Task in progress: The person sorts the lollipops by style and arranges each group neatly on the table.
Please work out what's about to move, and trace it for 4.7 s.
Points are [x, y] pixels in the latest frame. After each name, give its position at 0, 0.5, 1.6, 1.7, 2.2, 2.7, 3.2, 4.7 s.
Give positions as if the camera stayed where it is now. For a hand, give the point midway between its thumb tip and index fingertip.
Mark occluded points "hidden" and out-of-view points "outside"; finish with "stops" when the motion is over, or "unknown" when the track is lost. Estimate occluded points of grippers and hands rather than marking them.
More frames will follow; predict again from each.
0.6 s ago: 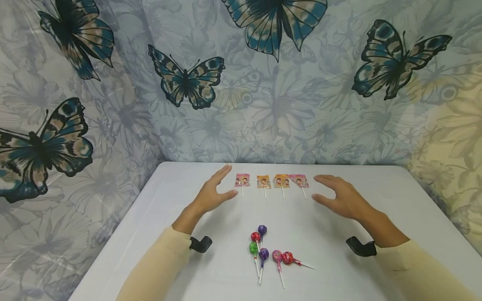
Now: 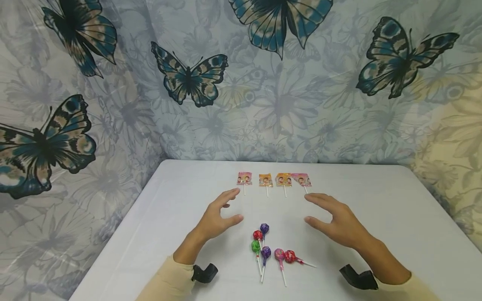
green round lollipop: [256, 249] [256, 249] [257, 248] [257, 248] [258, 248] [248, 235] [238, 213] [236, 202]
left hand: [248, 204] [257, 226] [264, 246] [264, 247] [265, 247] [256, 233] [245, 211] [242, 199]
right hand: [312, 209] [300, 227] [292, 258] stops

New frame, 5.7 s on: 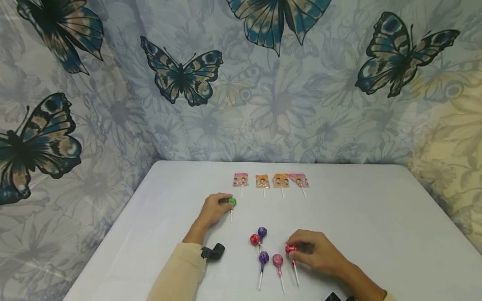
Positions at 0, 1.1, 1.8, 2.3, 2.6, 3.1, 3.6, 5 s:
red round lollipop: [291, 252] [275, 210] [255, 201] [249, 203] [248, 203] stops
right hand: [295, 252] [280, 208] [259, 199] [253, 201] [253, 203] [251, 204] [251, 203] [260, 201]

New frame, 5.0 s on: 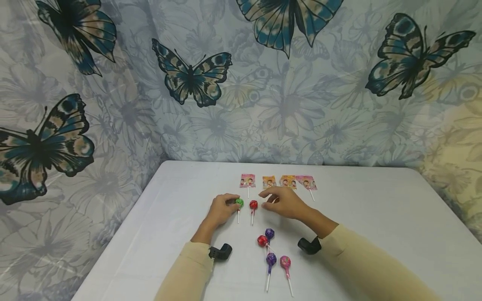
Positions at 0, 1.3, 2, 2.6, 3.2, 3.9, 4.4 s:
right hand: [267, 203] [290, 235] [291, 249] [289, 259] stops

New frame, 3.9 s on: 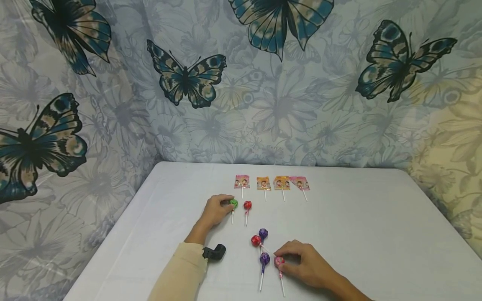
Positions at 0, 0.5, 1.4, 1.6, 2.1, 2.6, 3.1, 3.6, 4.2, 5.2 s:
pink round lollipop: [279, 264] [280, 261] [282, 250] [283, 246] [280, 226] [275, 213] [269, 204] [264, 203] [262, 205] [261, 208]
right hand: [282, 262] [283, 260] [286, 249] [287, 244] [283, 224] [278, 212] [274, 202] [269, 201] [268, 204] [266, 206]

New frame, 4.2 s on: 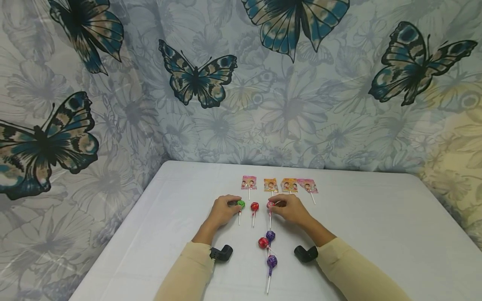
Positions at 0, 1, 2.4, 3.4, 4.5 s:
right hand: [276, 206] [274, 208] [279, 205] [287, 220] [279, 247]

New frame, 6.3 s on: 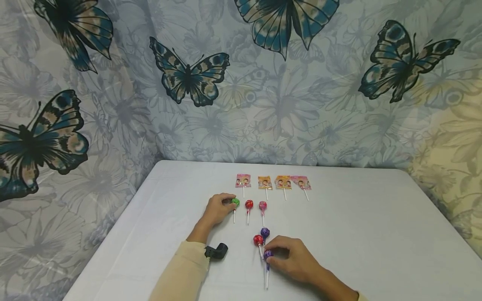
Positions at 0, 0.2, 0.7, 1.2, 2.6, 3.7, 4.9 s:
purple round lollipop: [268, 258] [269, 255] [270, 252] [277, 238] [277, 204] stops
right hand: [271, 257] [272, 255] [274, 252] [281, 236] [283, 202] stops

